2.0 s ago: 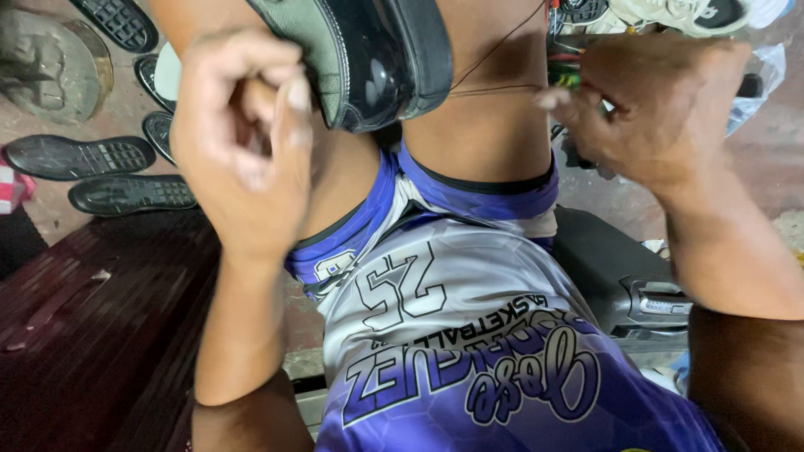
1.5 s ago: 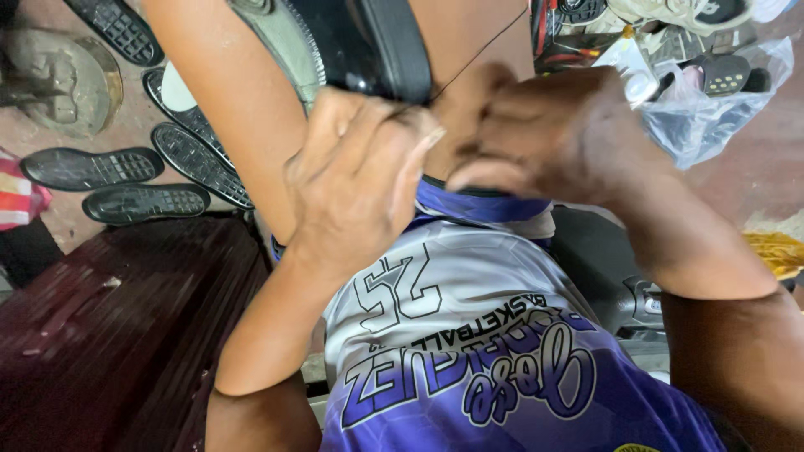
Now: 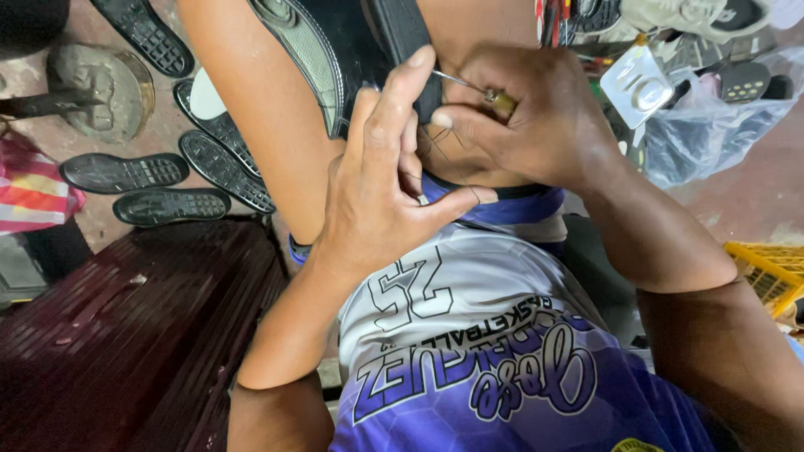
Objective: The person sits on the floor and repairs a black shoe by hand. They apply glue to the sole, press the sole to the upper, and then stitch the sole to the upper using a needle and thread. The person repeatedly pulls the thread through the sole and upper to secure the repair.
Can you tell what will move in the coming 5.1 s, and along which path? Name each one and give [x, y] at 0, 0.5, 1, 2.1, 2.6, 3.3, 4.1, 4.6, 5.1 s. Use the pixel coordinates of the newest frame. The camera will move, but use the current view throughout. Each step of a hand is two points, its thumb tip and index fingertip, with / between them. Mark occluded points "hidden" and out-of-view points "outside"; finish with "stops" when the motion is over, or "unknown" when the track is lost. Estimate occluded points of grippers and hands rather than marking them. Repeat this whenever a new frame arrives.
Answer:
glossy black dress shoe: [358, 48] [348, 46] [357, 52] outside outside outside [355, 5] [364, 11] [367, 22]
stitching awl with brass-colored handle: [490, 97] hidden hidden hidden [527, 136] [476, 106] [489, 97] [532, 116] hidden
black stitching thread: [440, 138] [457, 124] [471, 133] [473, 79] [480, 93] [536, 67] outside [489, 76] [499, 79]
left hand: [490, 200]/[411, 56] [483, 199]/[399, 64] [482, 200]/[388, 69] [479, 182]/[384, 57] [478, 174]/[360, 28] [337, 73]/[271, 112] [320, 89]/[322, 64] [357, 87]/[337, 95] [359, 94]/[361, 75]

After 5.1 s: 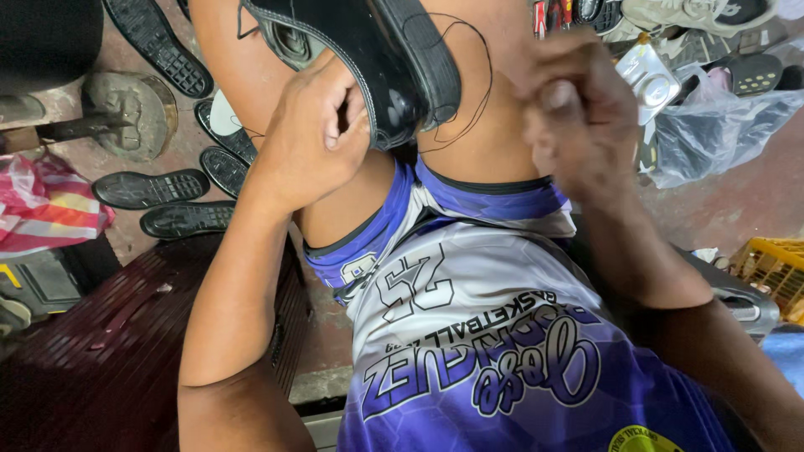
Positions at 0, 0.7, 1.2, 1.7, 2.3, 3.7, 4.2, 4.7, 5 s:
glossy black dress shoe: [367, 50] [376, 57] [366, 53] [334, 19] [345, 35] [346, 60] [350, 68] [348, 59] [342, 60]
stitching awl with brass-colored handle: hidden hidden [523, 144] [464, 39] hidden [435, 106] [441, 114] [432, 107] [423, 111]
black stitching thread: [485, 94] [493, 90] [461, 158] [428, 137] [458, 132] [416, 160] stops
left hand: [362, 112]/[363, 96] [364, 119]/[358, 104] [378, 125]/[365, 131] [393, 113]/[368, 128] [347, 109]/[362, 80] [394, 125]/[372, 136] [392, 132]/[390, 119] [388, 125]/[384, 119] [383, 124]/[379, 115]
right hand: [548, 87]/[525, 93] [626, 60]/[619, 57] [535, 105]/[523, 128] [409, 17]/[454, 49] outside/[532, 2] [465, 131]/[433, 103] [483, 124]/[451, 109] [460, 121]/[450, 110] [438, 117]/[445, 112]

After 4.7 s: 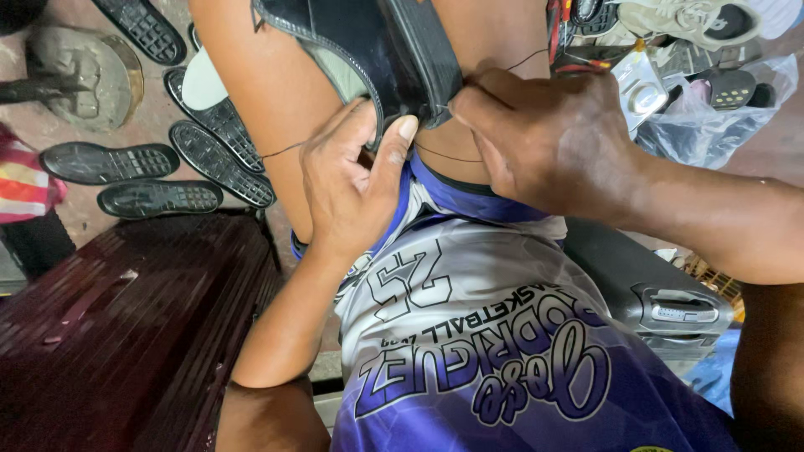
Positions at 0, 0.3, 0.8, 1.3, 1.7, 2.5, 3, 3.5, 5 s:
glossy black dress shoe: [371, 48] [363, 48] [372, 66] [379, 62] [379, 61] [377, 66] [376, 66] [495, 23] [382, 73]
stitching awl with brass-colored handle: [452, 105] [444, 109] [531, 101] [464, 120] [458, 112] [447, 115] [522, 103] [583, 93] [469, 133]
left hand: [407, 121]/[403, 114] [401, 119]/[396, 109] [396, 128]/[393, 111] [410, 126]/[407, 107] [413, 123]/[405, 115] [401, 128]/[397, 116] [397, 144]/[390, 134] [271, 170]/[245, 154] [423, 134]/[411, 116]
right hand: [479, 122]/[471, 111] [458, 117]/[468, 113] [579, 143]/[523, 92] [515, 140]/[481, 116] [509, 131]/[484, 115] [469, 121]/[476, 123] [468, 116]/[487, 109] [547, 95]/[573, 93] [519, 145]/[484, 126]

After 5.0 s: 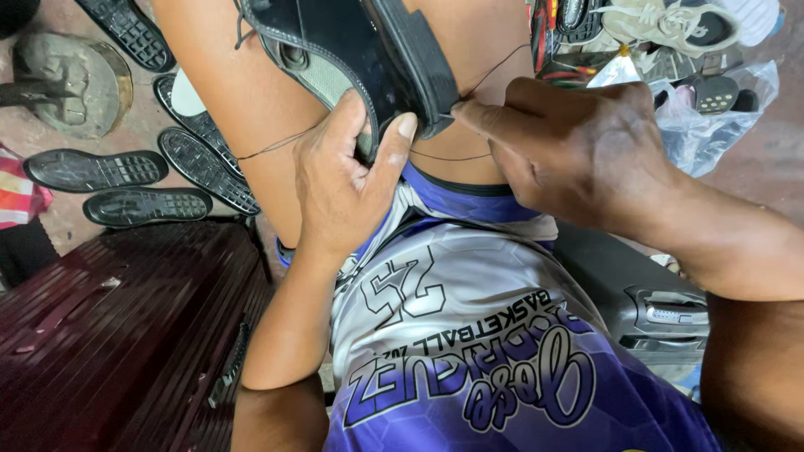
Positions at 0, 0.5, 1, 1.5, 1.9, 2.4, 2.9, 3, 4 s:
glossy black dress shoe: [362, 56] [361, 60] [363, 60] [357, 54] [354, 53] [360, 59] [428, 51] [449, 39] [337, 32]
stitching awl with brass-colored handle: [452, 117] [451, 115] [457, 114] [451, 110] [437, 107] [426, 114] [534, 107] [554, 101] [454, 107]
black stitching thread: [455, 158] [455, 158] [455, 158] [455, 158] [455, 158] [455, 158] [455, 158] [455, 158] [437, 132]
left hand: [405, 120]/[393, 101] [410, 117]/[387, 120] [409, 123]/[393, 131] [407, 117]/[382, 135] [396, 115]/[378, 127] [392, 109]/[362, 143] [377, 174]/[322, 140] [389, 178]/[327, 132] [359, 98]/[359, 79]
right hand: [504, 129]/[467, 109] [500, 122]/[467, 103] [492, 114]/[471, 103] [480, 108]/[467, 102] [455, 111]/[456, 104] [438, 119]/[455, 108] [515, 99]/[525, 93] [523, 98]/[535, 91] [466, 110]/[460, 98]

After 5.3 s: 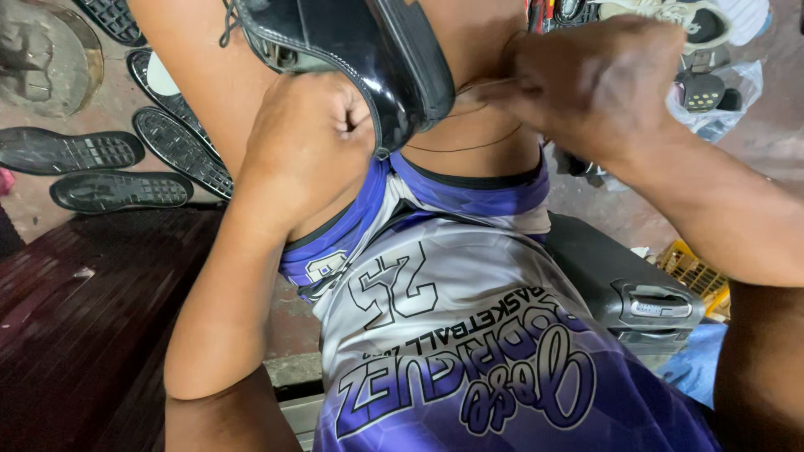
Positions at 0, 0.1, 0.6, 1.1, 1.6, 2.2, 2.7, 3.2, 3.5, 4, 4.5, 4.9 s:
glossy black dress shoe: [358, 53] [355, 53] [357, 59] [352, 42] [341, 46] [337, 45] [339, 39] [342, 33] [339, 21] [340, 22] [339, 24] [349, 39]
stitching awl with brass-colored handle: [518, 93] [535, 114] [549, 136] [537, 136] [537, 150] [595, 160] [571, 157] [552, 154] [543, 153] [546, 149] [549, 145] [552, 141]
black stitching thread: [477, 110] [476, 111] [465, 135] [469, 124] [457, 146] [470, 119] [476, 104] [486, 118] [467, 148] [479, 122] [474, 119] [487, 126]
left hand: [363, 126]/[353, 141] [360, 114]/[349, 127] [453, 174]/[433, 148] [450, 126]/[448, 113] [411, 157]/[433, 69] [469, 177]/[432, 74] [485, 199]/[418, 56] [482, 200]/[415, 45] [457, 185]/[387, 58] [486, 196]/[428, 46] [488, 198]/[417, 36] [344, 144]/[342, 100]
right hand: [468, 112]/[528, 85] [488, 128]/[552, 95] [502, 143]/[552, 131] [486, 155]/[526, 138] [482, 164]/[490, 155] [516, 181]/[531, 155] unknown

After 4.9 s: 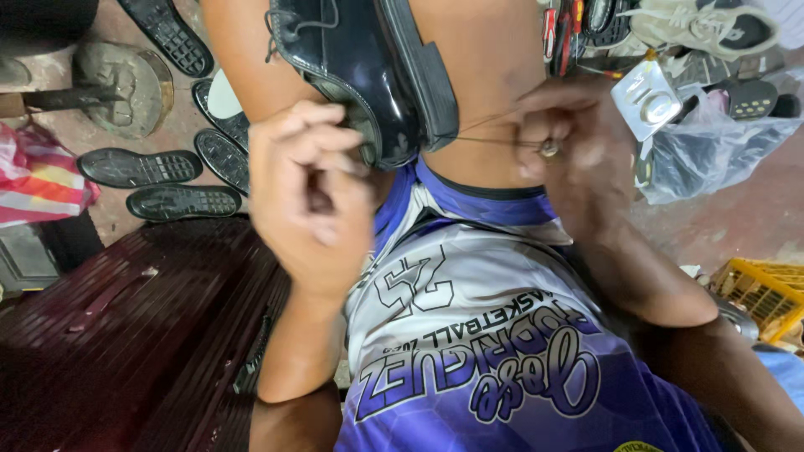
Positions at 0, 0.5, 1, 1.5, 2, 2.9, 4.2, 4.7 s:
glossy black dress shoe: [367, 69] [378, 67] [378, 73] [393, 68] [398, 71] [388, 53] [405, 66] [384, 55]
stitching awl with brass-colored handle: [548, 148] [486, 147] [478, 152] [510, 122] [517, 134] [507, 100] [455, 141] [422, 140]
black stitching thread: [487, 136] [528, 96] [323, 150] [270, 158] [289, 157] hidden [575, 102] [554, 99]
left hand: [364, 153]/[361, 117] [349, 123]/[304, 167] [201, 143]/[182, 193] [403, 133]/[412, 117] [402, 122]/[385, 137] [416, 138]/[386, 150] [404, 40]/[393, 50] outside/[259, 1]
right hand: [553, 159]/[519, 110] [421, 161]/[455, 108] [419, 163]/[455, 114] [449, 149]/[484, 79] [467, 161]/[494, 72] [466, 86]/[493, 113] [506, 48]/[407, 77] [447, 33]/[361, 70]

